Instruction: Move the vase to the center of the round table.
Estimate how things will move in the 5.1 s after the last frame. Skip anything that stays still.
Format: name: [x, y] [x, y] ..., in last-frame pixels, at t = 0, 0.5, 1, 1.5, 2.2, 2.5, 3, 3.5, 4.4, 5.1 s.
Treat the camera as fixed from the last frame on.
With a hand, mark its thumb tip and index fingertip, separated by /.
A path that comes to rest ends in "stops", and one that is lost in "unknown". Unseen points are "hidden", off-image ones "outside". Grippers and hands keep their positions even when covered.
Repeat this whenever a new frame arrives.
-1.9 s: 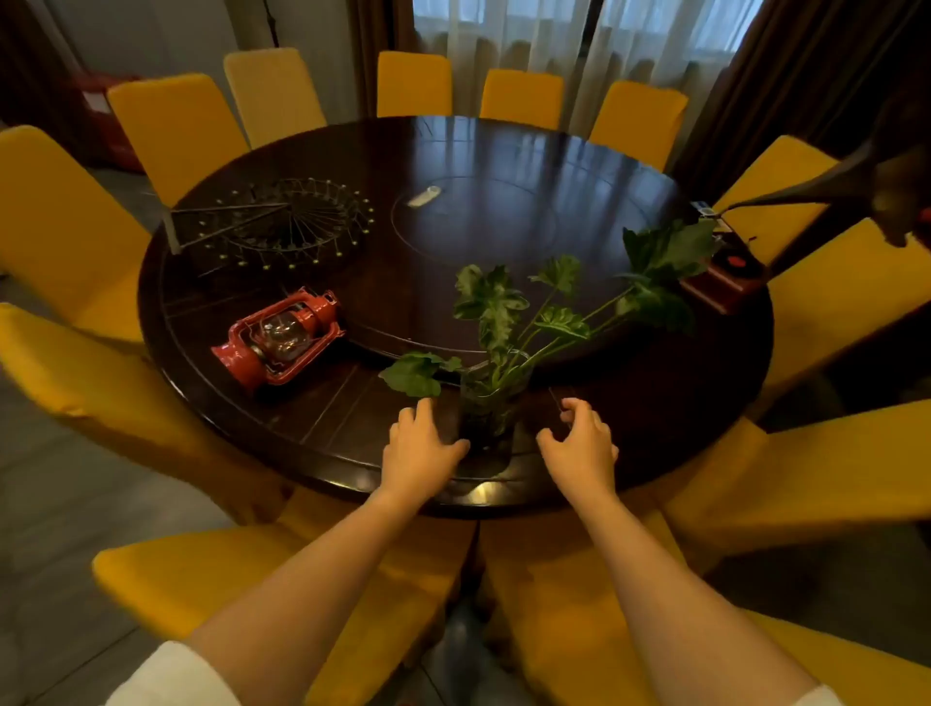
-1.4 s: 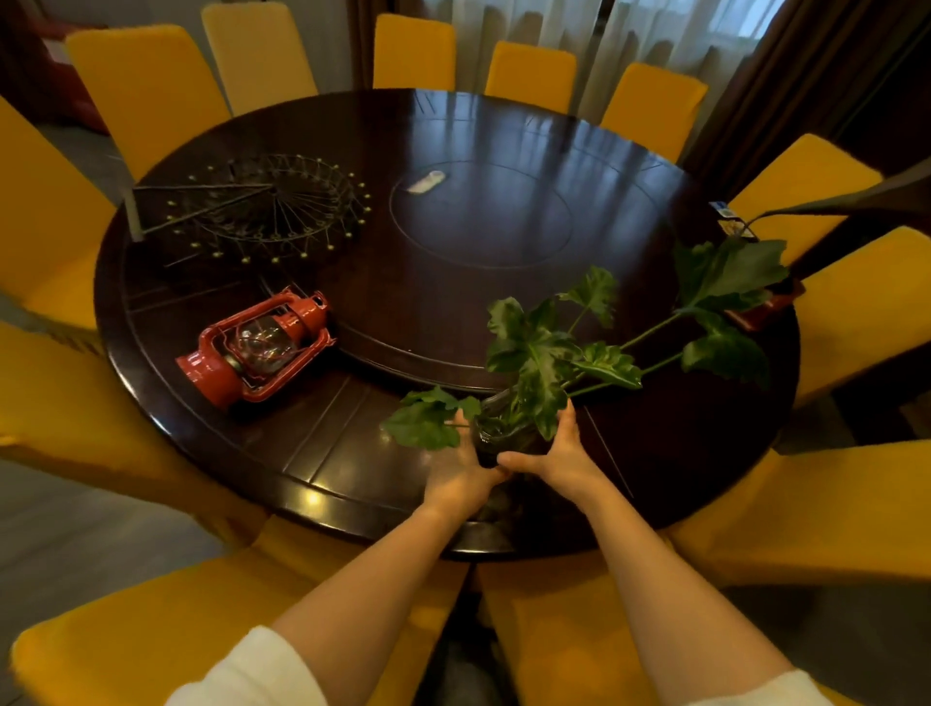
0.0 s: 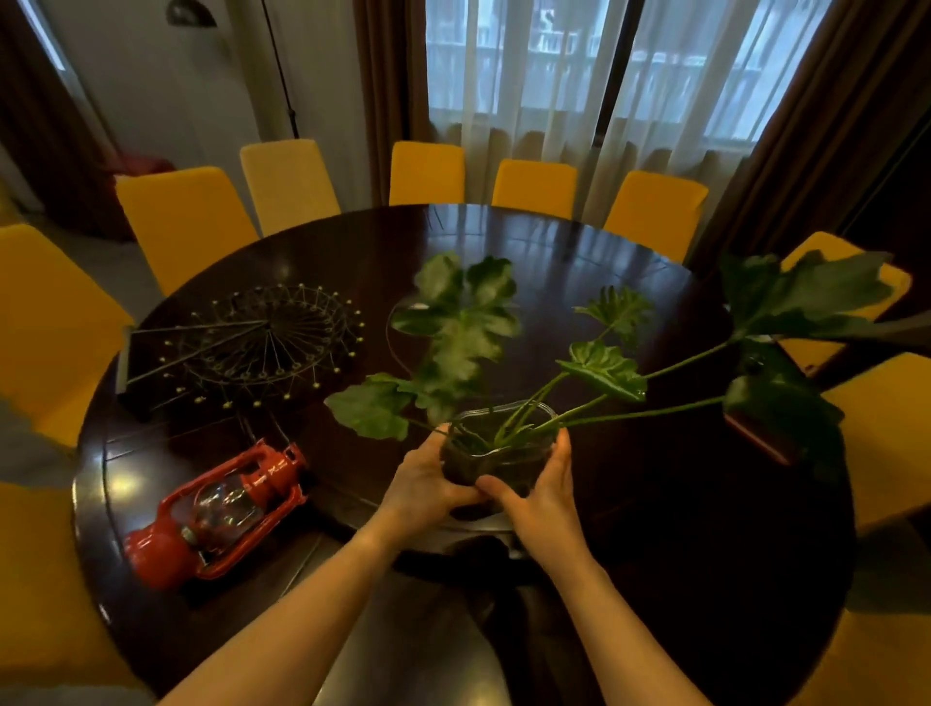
glass vase with green leaves: [499, 448] [497, 368] [488, 326] [485, 309] stops
left hand: [493, 497]/[476, 440] [493, 397]/[479, 347] [476, 353]/[470, 314] [476, 330]/[466, 298] [475, 315]/[463, 283] [480, 316]/[473, 285] [481, 312]/[480, 281] [479, 313]/[476, 292] [445, 333]/[435, 291] outside
right hand: [479, 481]/[557, 423] [492, 388]/[533, 357] [486, 340]/[510, 319] [484, 319]/[512, 291] [484, 306]/[511, 282] [490, 306]/[516, 284] [490, 304]/[516, 283] [488, 305]/[515, 288] [465, 336]/[496, 288] [244, 692]/[296, 576]

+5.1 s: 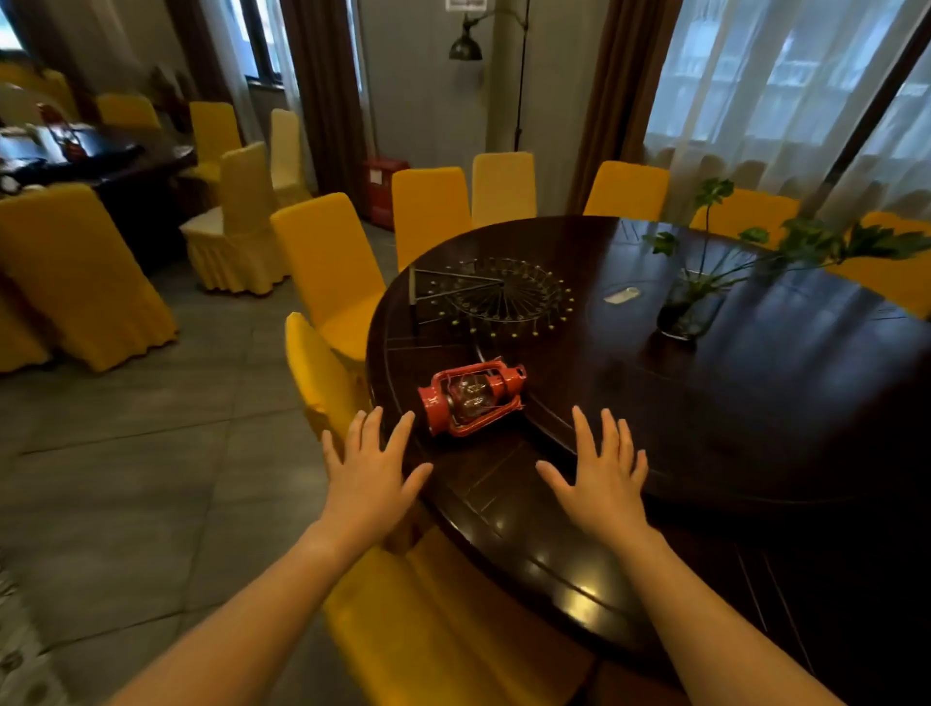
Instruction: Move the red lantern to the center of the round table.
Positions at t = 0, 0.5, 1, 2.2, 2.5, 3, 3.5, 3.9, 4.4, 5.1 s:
red lantern: [473, 396] [473, 396] [472, 391] [489, 379] [544, 335] [613, 317] [628, 336] [623, 342] [619, 344] [615, 339]
left hand: [428, 460]/[407, 407] [419, 460]/[407, 405] [440, 408]/[434, 353] [434, 372]/[463, 348] [485, 335]/[514, 306] [573, 337]/[581, 299] [594, 358]/[598, 323] [590, 366]/[595, 334] [587, 372]/[593, 335] [478, 306]/[482, 257]
right hand: [542, 460]/[579, 409] [489, 466]/[543, 451] [454, 399]/[512, 424] [444, 365]/[501, 377] [496, 330]/[563, 332] [573, 322]/[637, 308] [595, 344]/[654, 332] [594, 356]/[646, 338] [592, 360]/[647, 351] [501, 348]/[545, 340]

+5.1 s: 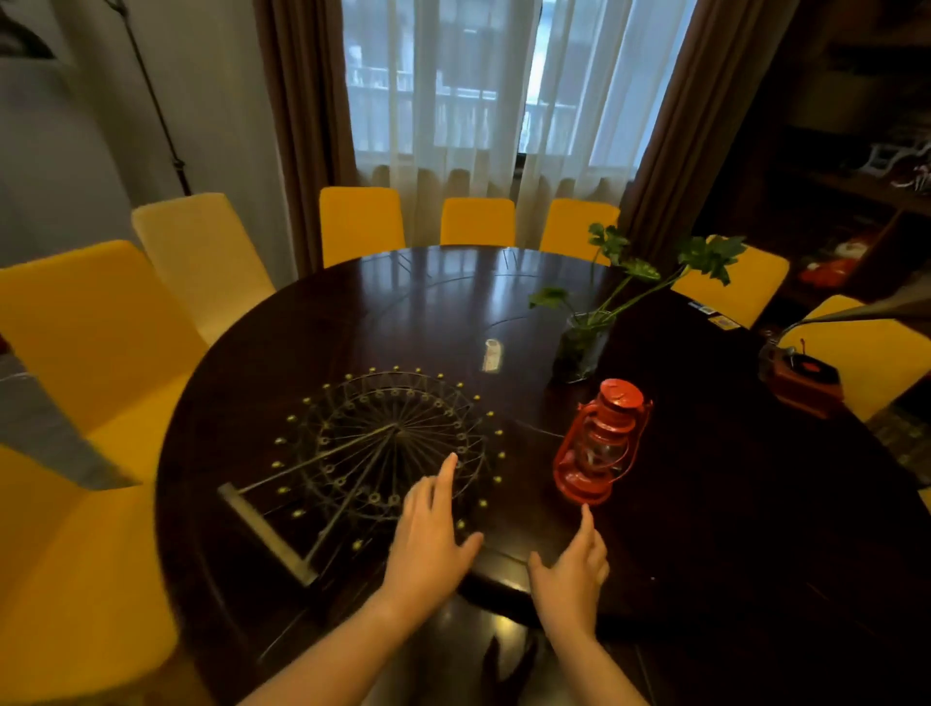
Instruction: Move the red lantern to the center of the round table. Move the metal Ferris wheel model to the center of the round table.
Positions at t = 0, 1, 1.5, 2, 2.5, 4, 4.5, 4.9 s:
metal Ferris wheel model: [393, 440] [393, 440] [388, 438] [413, 453] [417, 467] [428, 423] [471, 336] [490, 313]
left hand: [484, 533]/[444, 450] [148, 477]/[136, 414] [246, 411]/[253, 384] [332, 388]/[327, 378] [359, 394]/[345, 380] [369, 334]/[364, 341] [393, 241]/[391, 247] [413, 228]/[414, 234]
right hand: [529, 560]/[583, 511] [396, 550]/[382, 568] [407, 528]/[389, 537] [448, 509]/[459, 520] [440, 467]/[491, 508] [444, 434]/[435, 479] [480, 339]/[487, 370] [516, 306]/[534, 333]

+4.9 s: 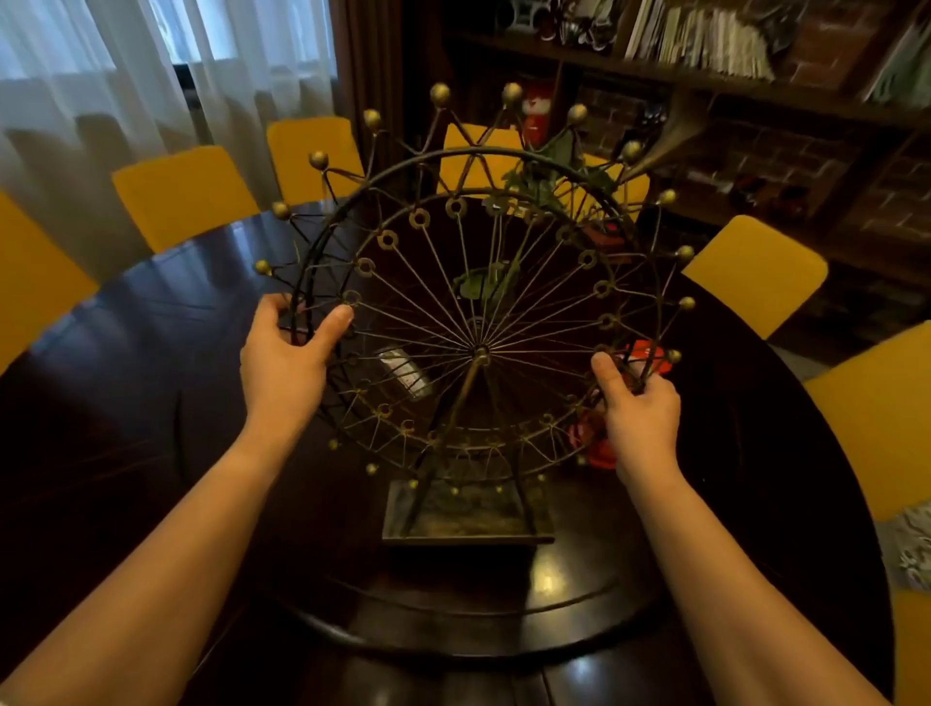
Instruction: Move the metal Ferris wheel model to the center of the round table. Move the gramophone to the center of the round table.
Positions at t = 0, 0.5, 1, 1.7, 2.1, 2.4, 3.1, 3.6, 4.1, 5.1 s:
metal Ferris wheel model: [482, 354] [448, 348] [436, 357] [442, 363] [442, 362] [440, 361] [439, 357] stops
left hand: [342, 303]/[304, 302] [330, 338]/[311, 334] [336, 357]/[320, 351] [352, 364]/[337, 359] [355, 369]/[342, 363] [359, 372]/[346, 367] [357, 378]/[334, 369] [435, 439]/[400, 397] unknown
right hand: [600, 349]/[604, 363] [555, 315]/[571, 321] [536, 308]/[564, 303] [537, 309]/[561, 303] [535, 304]/[562, 294] [532, 303]/[563, 291] [532, 316]/[593, 278] [617, 482]/[687, 410] unknown

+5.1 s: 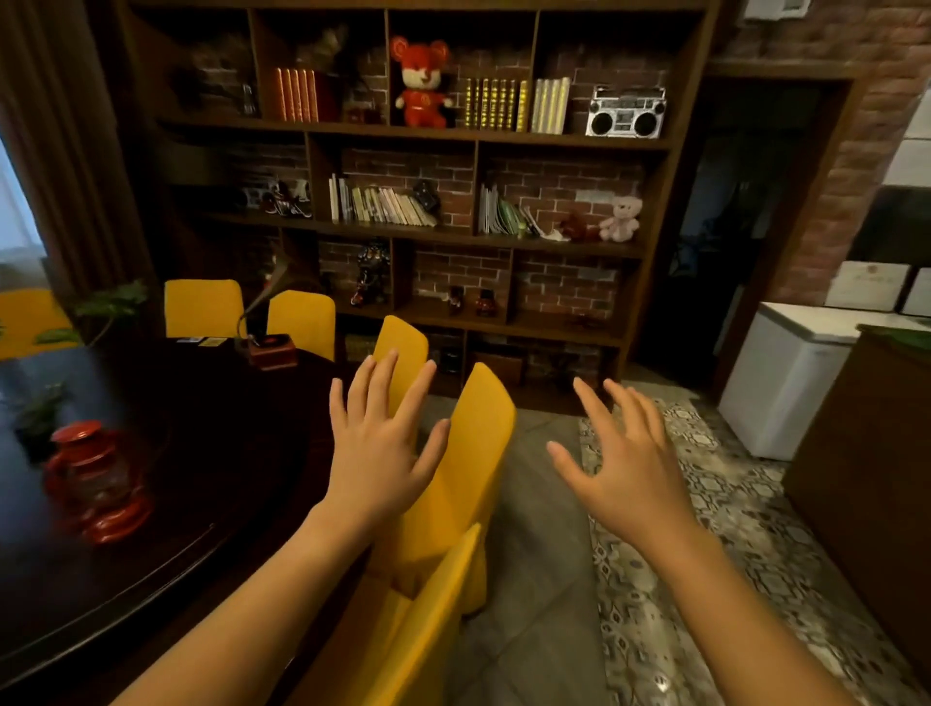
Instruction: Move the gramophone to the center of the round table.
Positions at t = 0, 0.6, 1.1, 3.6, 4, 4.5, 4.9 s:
gramophone with brass horn: [269, 344] [269, 344] [269, 344] hidden hidden hidden [264, 370]
left hand: [445, 422]/[428, 365] [526, 307]/[502, 279] [484, 261]/[466, 242] unknown
right hand: [553, 442]/[582, 378] [589, 304]/[593, 270] [518, 257]/[512, 247] unknown

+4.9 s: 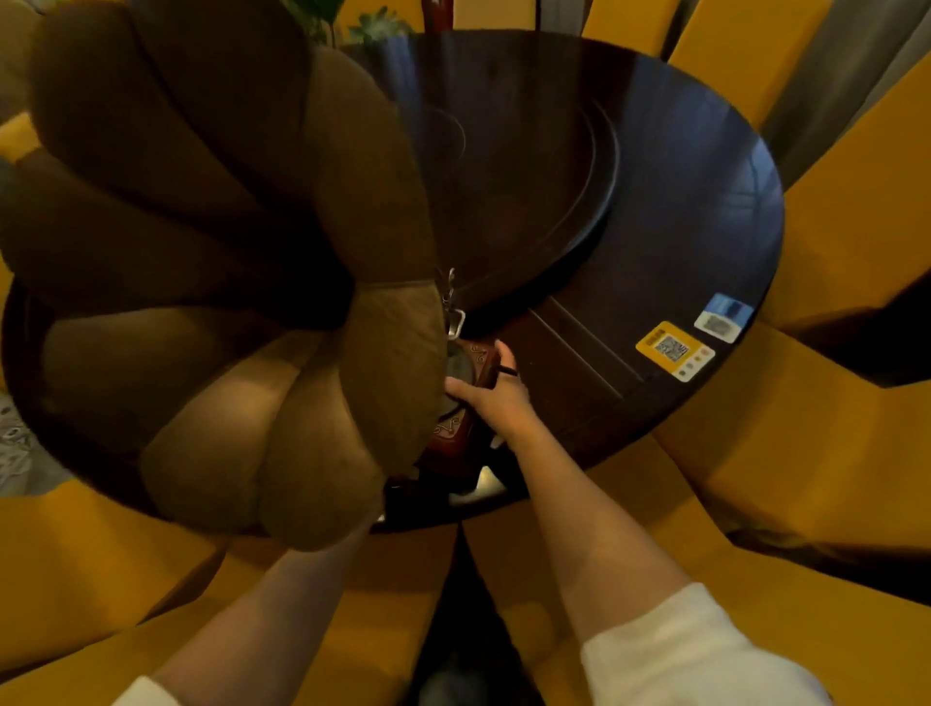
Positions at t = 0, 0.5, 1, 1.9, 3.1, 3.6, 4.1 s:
gramophone with brass horn: [313, 320] [308, 305] [295, 239] [251, 57] [321, 135] [341, 97] [401, 91]
right hand: [435, 378]/[492, 338] [438, 382]/[490, 341] [428, 358]/[487, 327] [374, 179]/[440, 176] [387, 198]/[435, 187] [385, 188]/[429, 183] [398, 206]/[399, 206]

